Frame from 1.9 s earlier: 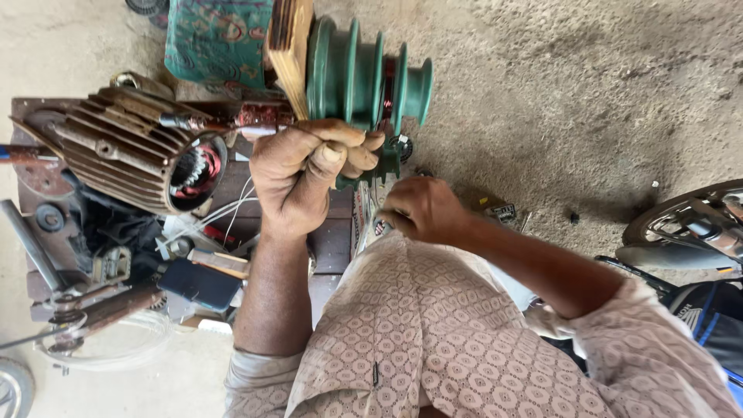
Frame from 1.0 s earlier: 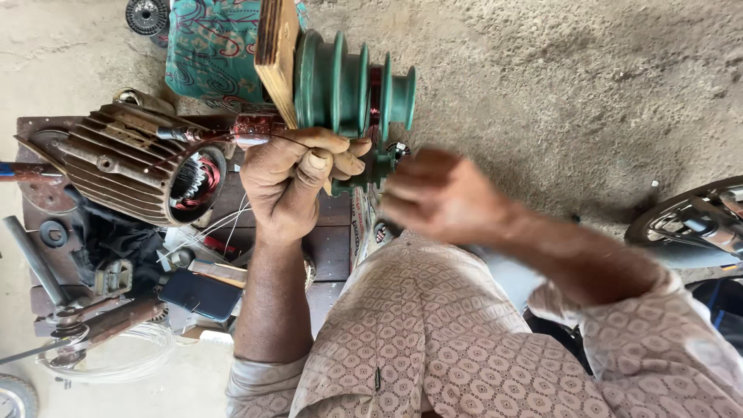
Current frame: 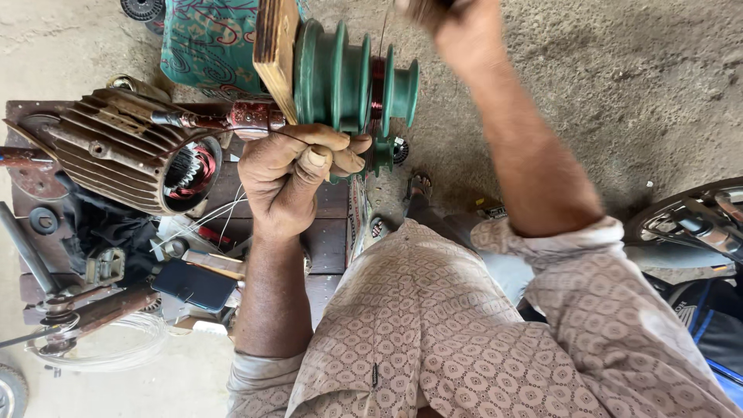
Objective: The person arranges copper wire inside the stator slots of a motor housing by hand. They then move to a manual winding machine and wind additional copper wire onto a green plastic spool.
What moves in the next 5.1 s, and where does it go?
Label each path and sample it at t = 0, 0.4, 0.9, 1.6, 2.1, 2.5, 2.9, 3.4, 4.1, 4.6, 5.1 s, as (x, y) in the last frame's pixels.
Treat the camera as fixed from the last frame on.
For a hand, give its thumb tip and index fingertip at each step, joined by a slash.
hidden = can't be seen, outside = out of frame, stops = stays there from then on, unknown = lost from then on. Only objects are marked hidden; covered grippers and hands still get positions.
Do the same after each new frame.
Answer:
copper wire coil: (376, 95) (381, 99) (381, 91) (365, 121) (374, 116) (371, 112) (367, 110) (374, 109) (363, 109) (375, 116) (369, 112)
wooden winding arm with green stepped spools: (339, 99) (333, 99) (328, 98) (328, 97) (321, 116) (328, 111) (323, 111) (321, 109) (321, 104) (320, 119) (324, 108)
left hand: (320, 152)/(337, 139) (324, 145)/(342, 132) (325, 112)/(344, 104) (330, 70)/(348, 65) (301, 85)/(318, 70) (328, 92)/(338, 77) (302, 73)/(324, 67) (297, 93)/(311, 94) (296, 91)/(306, 94) (297, 94)/(320, 88) (300, 90)/(321, 83)
right hand: (389, 24)/(402, 43) (367, 214)/(379, 217) (399, 37)/(399, 38) (412, 52)/(424, 60) (386, 186)/(387, 192) (373, 222)/(380, 224) (371, 219)/(383, 221) (416, 20)/(414, 16) (396, 124)/(418, 123) (384, 201)/(389, 200) outside

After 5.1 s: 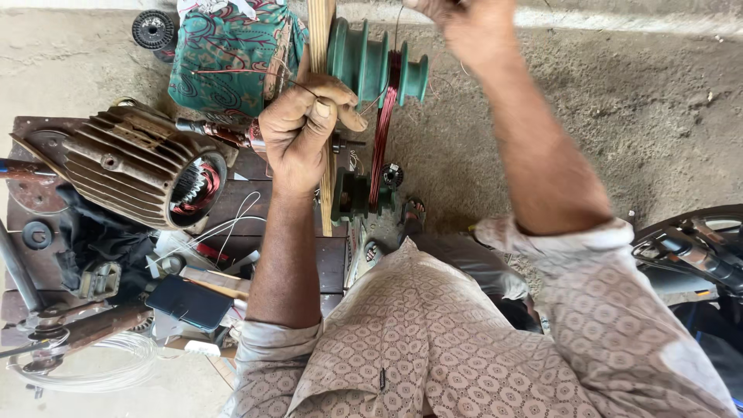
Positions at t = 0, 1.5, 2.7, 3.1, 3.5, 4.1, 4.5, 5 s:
left hand: (329, 101)/(346, 96) (326, 98)/(342, 96) (321, 118)/(335, 105) (326, 101)/(344, 96) stops
right hand: outside (395, 221)/(399, 220) (419, 76)/(412, 66) (372, 247)/(386, 249) outside/(441, 12) (383, 235)/(400, 238) (407, 61)/(415, 64) (386, 235)/(392, 237)

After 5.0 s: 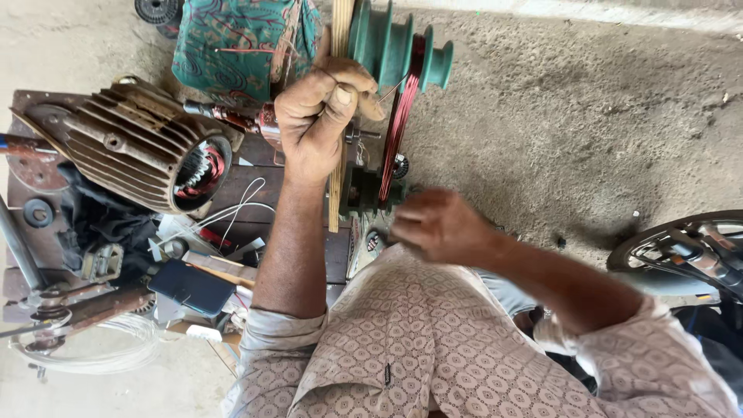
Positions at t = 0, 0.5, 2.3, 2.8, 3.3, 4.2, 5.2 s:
left hand: (349, 95)/(364, 90) (348, 105)/(360, 94) (342, 120)/(348, 109) (349, 99)/(367, 94) (350, 95)/(364, 95) (352, 90)/(368, 84) (353, 89)/(369, 87)
right hand: (397, 229)/(403, 232) (417, 111)/(423, 113) unknown

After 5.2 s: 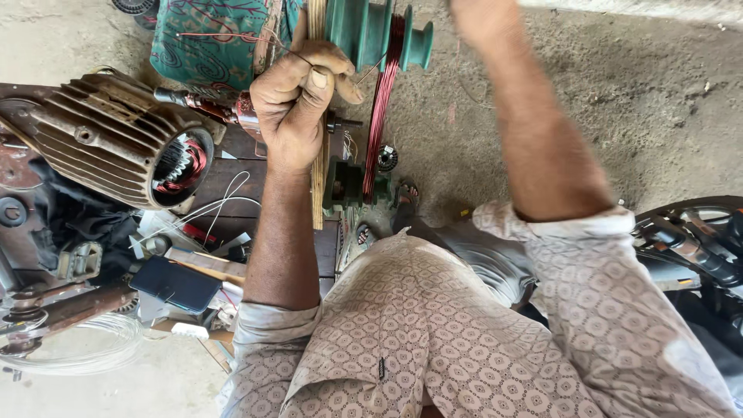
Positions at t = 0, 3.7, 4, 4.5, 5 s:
copper wire coil: (381, 104) (382, 105) (380, 119) stops
wooden winding arm with green stepped spools: (344, 102) (347, 100) (349, 104) (335, 120) (337, 116)
left hand: (326, 72)/(344, 70) (328, 72)/(344, 68) (329, 70)/(343, 67) (314, 86)/(330, 78) (314, 98)/(320, 89)

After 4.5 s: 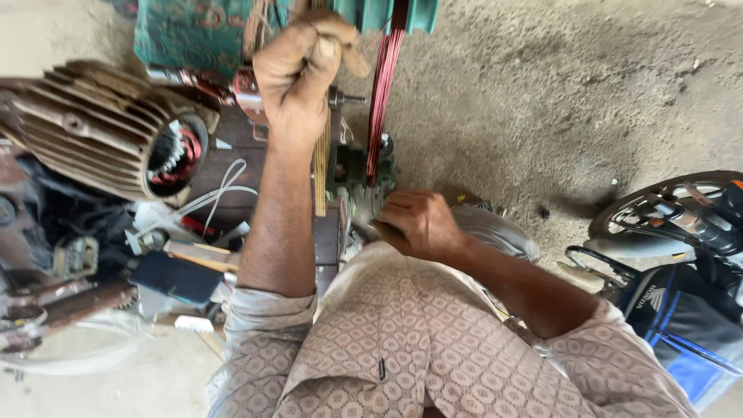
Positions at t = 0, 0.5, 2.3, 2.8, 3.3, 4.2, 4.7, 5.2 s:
copper wire coil: (382, 91) (385, 90) (395, 78) (384, 90) stops
wooden winding arm with green stepped spools: (346, 87) (349, 82) (357, 71) (354, 75) (359, 71) (357, 73) stops
left hand: (325, 50)/(340, 42) (325, 62)/(331, 53) (335, 55)/(349, 49) (336, 50)/(349, 45) (339, 52)/(350, 50) (341, 52)/(353, 51) (341, 45)/(352, 41) (348, 63)/(360, 62)
right hand: (381, 218)/(384, 220) outside unknown

